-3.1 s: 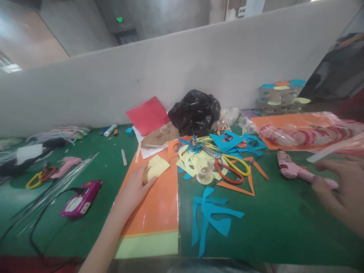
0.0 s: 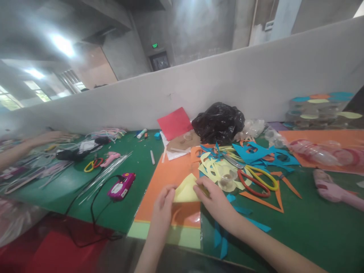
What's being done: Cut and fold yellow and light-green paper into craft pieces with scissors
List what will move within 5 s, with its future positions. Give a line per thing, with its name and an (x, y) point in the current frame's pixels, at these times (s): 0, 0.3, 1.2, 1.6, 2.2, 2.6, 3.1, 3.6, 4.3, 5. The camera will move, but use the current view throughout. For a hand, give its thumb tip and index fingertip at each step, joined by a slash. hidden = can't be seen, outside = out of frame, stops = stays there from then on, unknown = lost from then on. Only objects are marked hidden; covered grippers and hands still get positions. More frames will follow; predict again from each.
pale yellow paper piece: (187, 190) (185, 196) (191, 204) (191, 204) (191, 204) (191, 204) (188, 196) (193, 190) (177, 188) (181, 189)
left hand: (177, 189)/(178, 189) (184, 199)/(180, 193) (183, 201)/(178, 214) (182, 202)/(178, 212) (182, 202)/(180, 213) (181, 202)/(181, 212) (177, 196)/(177, 205) (177, 193)/(180, 200) (164, 192)/(166, 197) (170, 192)/(171, 201)
right hand: (196, 186)/(195, 190) (192, 192)/(192, 196) (191, 191)/(192, 198) (191, 191)/(191, 196) (192, 191)/(190, 196) (192, 191)/(191, 197) (195, 187)/(195, 178) (180, 211)/(176, 199) (193, 186)/(200, 191) unknown

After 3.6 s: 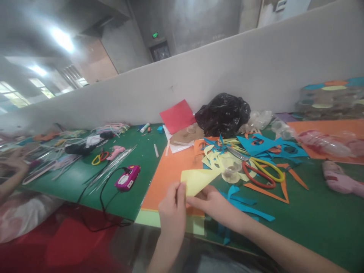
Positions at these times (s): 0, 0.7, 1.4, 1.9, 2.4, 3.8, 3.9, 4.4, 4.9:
pale yellow paper piece: (196, 180) (180, 179) (185, 180) (185, 180) (187, 181) (192, 177) (191, 177) (194, 184) (196, 183)
left hand: (180, 184)/(183, 191) (168, 183)/(170, 188) (174, 182)/(175, 191) (175, 181)/(176, 190) (180, 181)/(180, 189) (183, 180)/(183, 186) (183, 180)/(184, 184) (183, 180)/(183, 179) (186, 181)/(186, 183)
right hand: (184, 200)/(180, 189) (196, 177)/(204, 182) unknown

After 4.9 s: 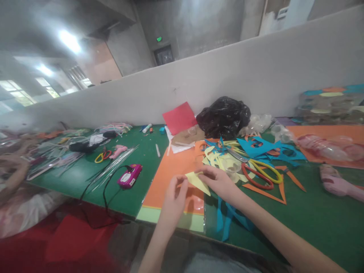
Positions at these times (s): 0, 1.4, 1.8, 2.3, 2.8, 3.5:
pale yellow paper piece: (197, 182) (194, 188) (194, 186) (194, 186) (199, 194) (201, 196)
left hand: (187, 179)/(187, 182) (190, 179)/(190, 184) (187, 178)/(188, 181) (187, 177)/(187, 182) (194, 182)/(193, 189) (195, 185)/(194, 195)
right hand: (197, 176)/(195, 175) (195, 182)/(198, 191) (195, 180)/(197, 190) (195, 181)/(199, 191) (194, 182)/(193, 186) (196, 181)/(197, 187)

